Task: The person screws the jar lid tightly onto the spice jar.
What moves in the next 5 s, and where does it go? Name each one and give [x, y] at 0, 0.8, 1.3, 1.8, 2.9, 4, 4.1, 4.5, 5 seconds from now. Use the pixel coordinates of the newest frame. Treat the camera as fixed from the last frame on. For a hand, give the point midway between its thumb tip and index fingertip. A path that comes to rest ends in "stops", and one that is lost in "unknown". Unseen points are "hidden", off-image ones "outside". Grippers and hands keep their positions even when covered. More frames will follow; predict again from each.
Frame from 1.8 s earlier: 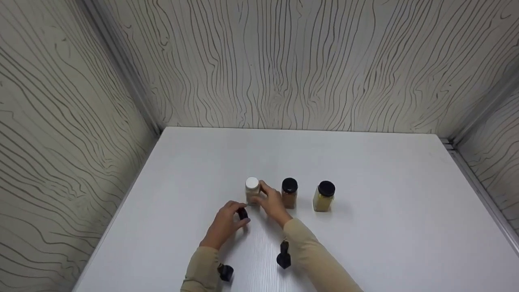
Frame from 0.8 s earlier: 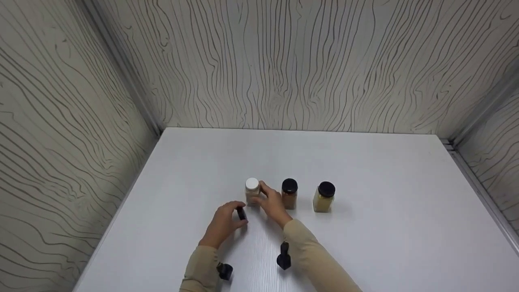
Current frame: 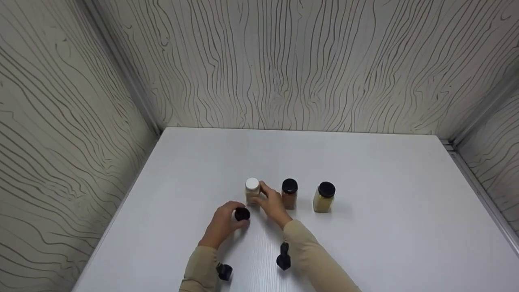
black jar lid: [242, 214] [241, 208] [239, 202] [238, 195] [243, 183] [245, 182] [245, 182] [248, 182] [251, 182]
left hand: [252, 221] [250, 215] [247, 209] [247, 203] [252, 190] [253, 189] [253, 189] [257, 189] [260, 189]

